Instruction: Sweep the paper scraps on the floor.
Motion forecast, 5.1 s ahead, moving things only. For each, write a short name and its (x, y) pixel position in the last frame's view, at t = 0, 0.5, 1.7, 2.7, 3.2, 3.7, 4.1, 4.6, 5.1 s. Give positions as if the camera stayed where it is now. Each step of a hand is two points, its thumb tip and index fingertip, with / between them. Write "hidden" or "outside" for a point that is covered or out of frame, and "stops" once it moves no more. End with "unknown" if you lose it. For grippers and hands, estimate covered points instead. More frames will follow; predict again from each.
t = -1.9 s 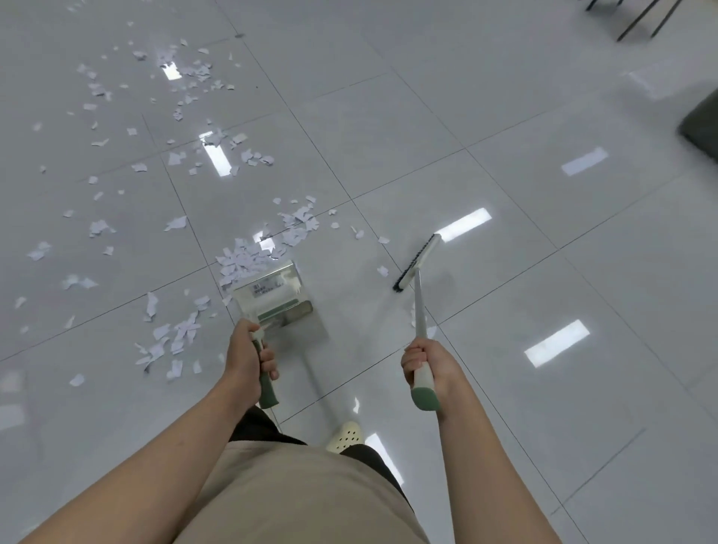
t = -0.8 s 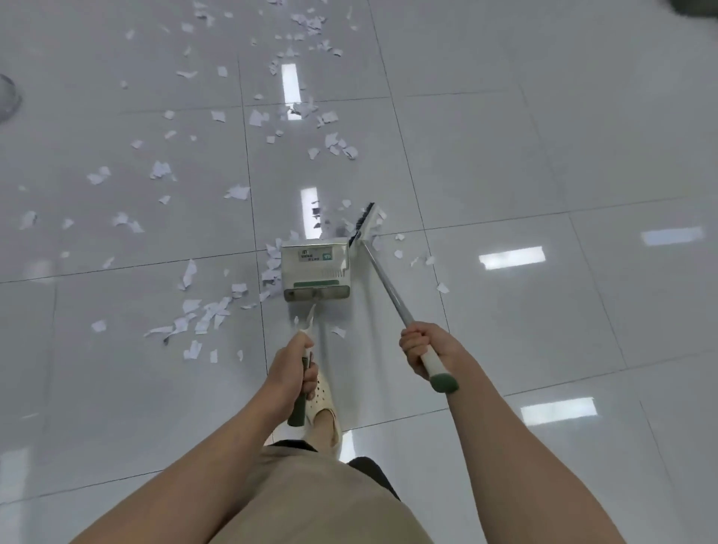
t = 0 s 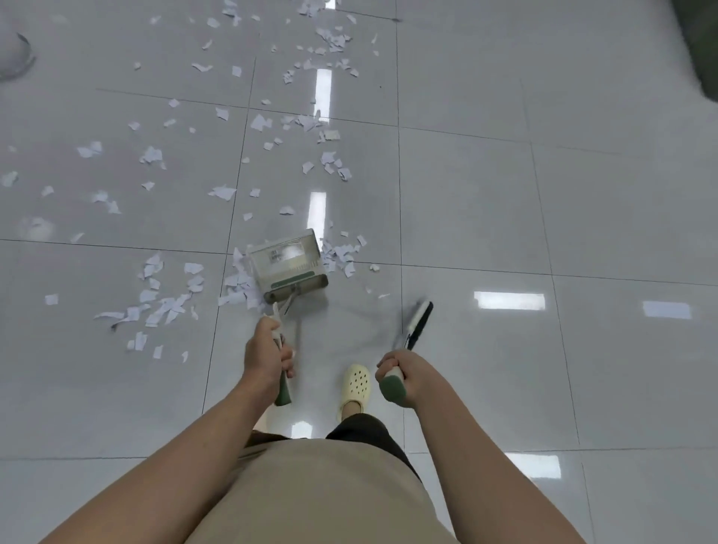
white and green long-handled dustpan: (288, 268) (266, 246) (180, 451) (178, 351) (137, 330) (52, 375) outside (22, 379) (24, 192)
broom with black bristles and green-tipped handle: (416, 328) (365, 197) (265, 373) (212, 298) (225, 167) (71, 233) outside (53, 269) (100, 96)
white paper scraps: (241, 280) (310, 271) (247, 316) (294, 99) (236, 107) (204, 120) (204, 120) (209, 99) (243, 99)
left hand: (277, 327)/(280, 342) (266, 343)/(277, 358) (204, 464)/(218, 465) (224, 369)/(243, 369) (174, 364)/(190, 364) (104, 402)/(121, 399) (74, 448)/(93, 443) (83, 366)/(98, 361) (46, 243)/(64, 238)
right hand: (381, 365)/(390, 358) (377, 286)/(391, 277) (366, 353)/(367, 347) (303, 296)/(300, 294) (284, 240)/(280, 243) (173, 287)/(166, 285) (112, 349)/(99, 339) (128, 242)/(124, 238) (144, 142)/(136, 140)

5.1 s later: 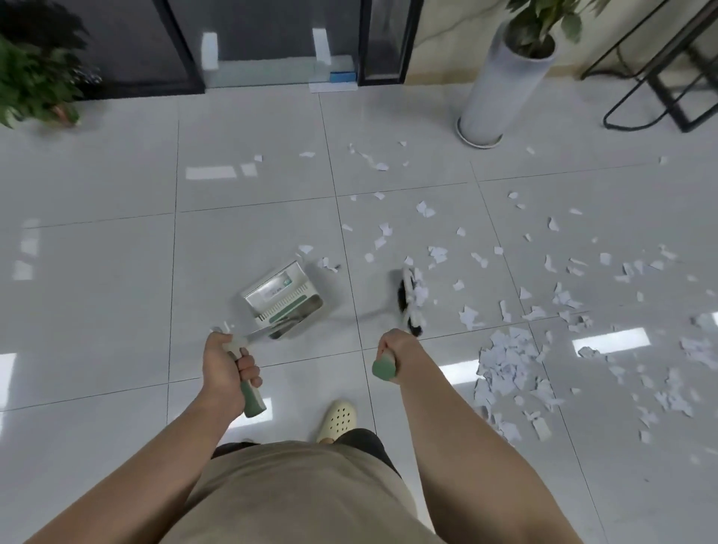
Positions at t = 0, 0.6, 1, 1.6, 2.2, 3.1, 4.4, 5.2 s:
white and green long-handled dustpan: (283, 299) (243, 260) (160, 220) (186, 195) (184, 172) (63, 263) (268, 87) (61, 77)
broom with black bristles and green-tipped handle: (411, 303) (354, 234) (205, 188) (343, 197) (302, 128) (149, 208) (338, 70) (107, 46)
white paper scraps: (508, 365) (499, 356) (499, 356) (418, 266) (340, 101) stops
left hand: (234, 338)/(240, 353) (218, 300)/(221, 314) (137, 249)/(136, 261) (164, 216)/(161, 226) (156, 226)/(168, 230) (68, 300)/(76, 304) (235, 105)/(238, 115) (91, 79)/(99, 87)
right hand: (380, 352)/(377, 347) (321, 307)/(319, 303) (220, 253)/(223, 247) (313, 242)/(314, 235) (263, 209)/(262, 203) (198, 236)/(204, 226) (337, 135)/(336, 126) (145, 55)/(157, 56)

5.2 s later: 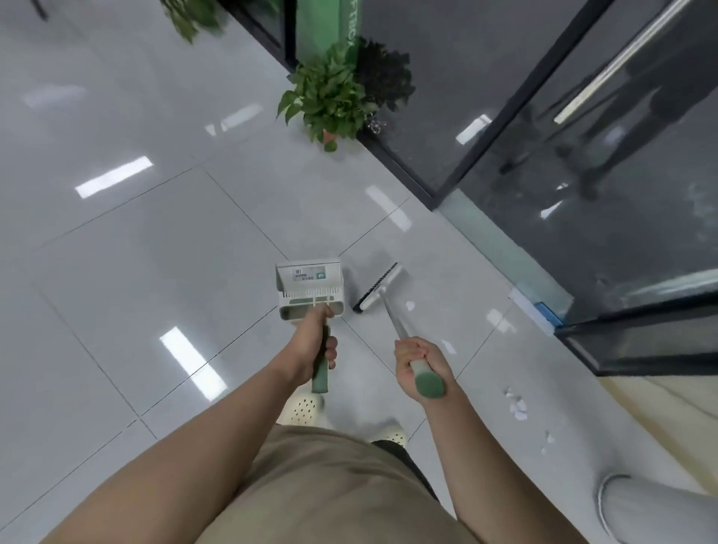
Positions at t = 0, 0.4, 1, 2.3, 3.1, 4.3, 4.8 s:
white and green long-handled dustpan: (311, 289) (381, 284) (609, 374) outside outside outside outside
broom with black bristles and green-tipped handle: (380, 290) (470, 317) outside outside outside outside outside
white paper scraps: (518, 406) (518, 406) outside outside outside outside outside
left hand: (331, 316)/(329, 326) (389, 315)/(385, 324) (587, 358)/(587, 368) (716, 380)/(709, 382) outside outside outside
right hand: (399, 341)/(410, 342) (462, 351)/(473, 353) (622, 499)/(642, 510) outside outside outside outside

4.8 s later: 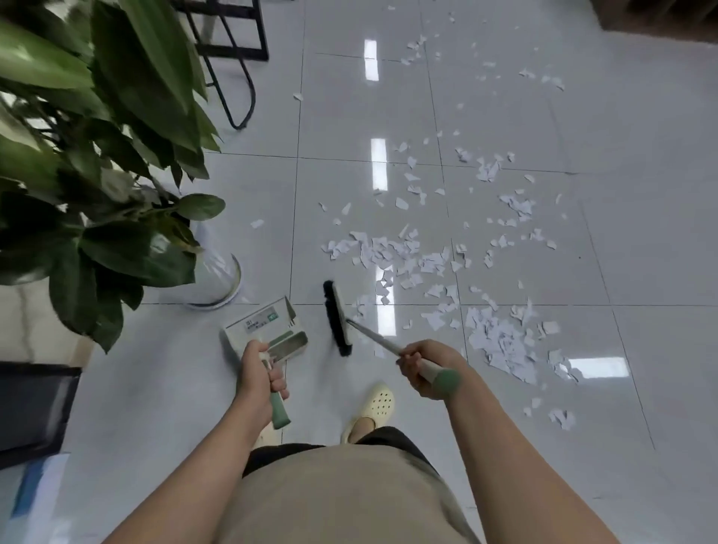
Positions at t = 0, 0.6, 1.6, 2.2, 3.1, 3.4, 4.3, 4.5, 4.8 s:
white and green long-handled dustpan: (266, 333) (387, 302) (419, 182) (417, 173) (534, 236) (539, 230) (649, 319) (646, 305) (603, 220)
broom with black bristles and green-tipped handle: (341, 320) (505, 227) (450, 260) (535, 178) (574, 288) (621, 229) outside (689, 408) (601, 252)
white paper scraps: (471, 308) (536, 301) (512, 228) (526, 202) (594, 235) (602, 197) (643, 203) (640, 190) (613, 158)
left hand: (270, 350)/(270, 363) (355, 322)/(354, 330) (370, 223)/(373, 228) (409, 212)/(405, 212) (494, 257)/(496, 263) (515, 264)/(514, 268) (596, 319)/(596, 327) (588, 304)/(588, 313) (560, 243)/(562, 247)
right hand: (401, 361)/(403, 358) (467, 312)/(470, 312) (390, 255)/(408, 254) (468, 259)/(486, 262) (534, 314)/(548, 311) (563, 306)/(580, 309) (661, 446)/(670, 442) (611, 419)/(612, 411) (576, 309)/(598, 313)

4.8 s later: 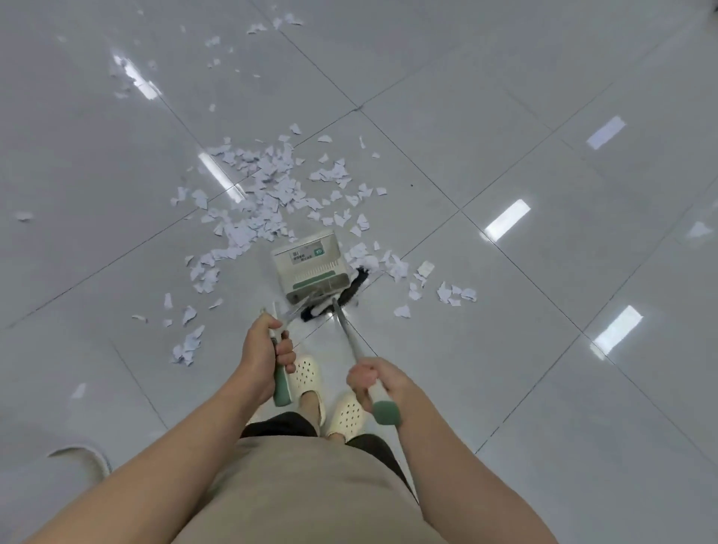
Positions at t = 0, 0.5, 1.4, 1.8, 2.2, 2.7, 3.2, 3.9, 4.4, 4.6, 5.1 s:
white and green long-handled dustpan: (311, 268) (199, 193) (321, 254) (330, 243) (322, 234) (253, 226) (203, 181) (322, 97) (322, 63) (318, 44) (321, 8)
broom with black bristles and green-tipped handle: (335, 297) (345, 203) (444, 248) (451, 172) (458, 231) (316, 185) (289, 94) (413, 97) outside outside outside
white paper scraps: (267, 202) (238, 160) (296, 166) (332, 159) (327, 153) (252, 129) (222, 91) (280, 50) (281, 78) (278, 78) (260, 123)
left hand: (284, 327)/(285, 336) (232, 267)/(228, 271) (315, 288)/(317, 294) (339, 287)/(341, 294) (330, 282)/(336, 289) (254, 267)/(259, 274) (230, 215)/(230, 222) (311, 139)/(316, 141) (329, 104)/(333, 106) (327, 82)/(330, 83) (322, 29)/(323, 31)
right hand: (344, 384)/(364, 375) (346, 296)/(364, 295) (445, 306)/(462, 296) (455, 242)/(471, 238) (406, 258)/(420, 251) (318, 224)/(333, 214) (303, 173)/(318, 163) (390, 128)/(395, 115) (384, 57)/(397, 53) (379, 55)/(393, 43) (401, 36)/(414, 22)

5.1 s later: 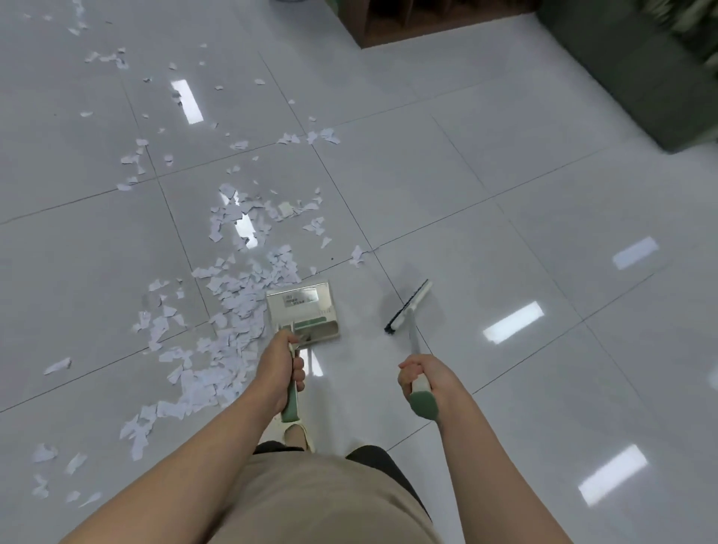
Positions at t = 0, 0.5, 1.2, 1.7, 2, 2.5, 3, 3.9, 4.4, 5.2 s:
white and green long-handled dustpan: (303, 313) (306, 266) (323, 201) (270, 288) (270, 434) (314, 442) (270, 331) (296, 439) (268, 398) outside
broom with black bristles and green-tipped handle: (408, 308) (378, 258) (378, 144) (275, 236) (254, 377) (307, 321) (264, 189) (260, 351) (211, 221) outside
white paper scraps: (241, 308) (241, 308) (246, 272) (276, 248) (259, 300) (259, 291) (268, 169) (266, 158) (255, 153) (177, 240)
left hand: (297, 343)/(296, 351) (283, 299)/(279, 307) (323, 254)/(330, 257) (315, 337)/(323, 338) (334, 438)/(344, 445) (341, 436)/(345, 433) (322, 375)/(332, 373) (348, 431)/(360, 427) (326, 433)/(335, 425) outside
right hand: (401, 372)/(422, 365) (361, 310)/(362, 302) (407, 239)/(410, 230) (380, 284)/(372, 281) (367, 359)/(364, 351) (379, 275)/(379, 272) (317, 253)/(315, 253) (296, 304)/(294, 301) (252, 282)/(247, 282) (157, 513)/(143, 509)

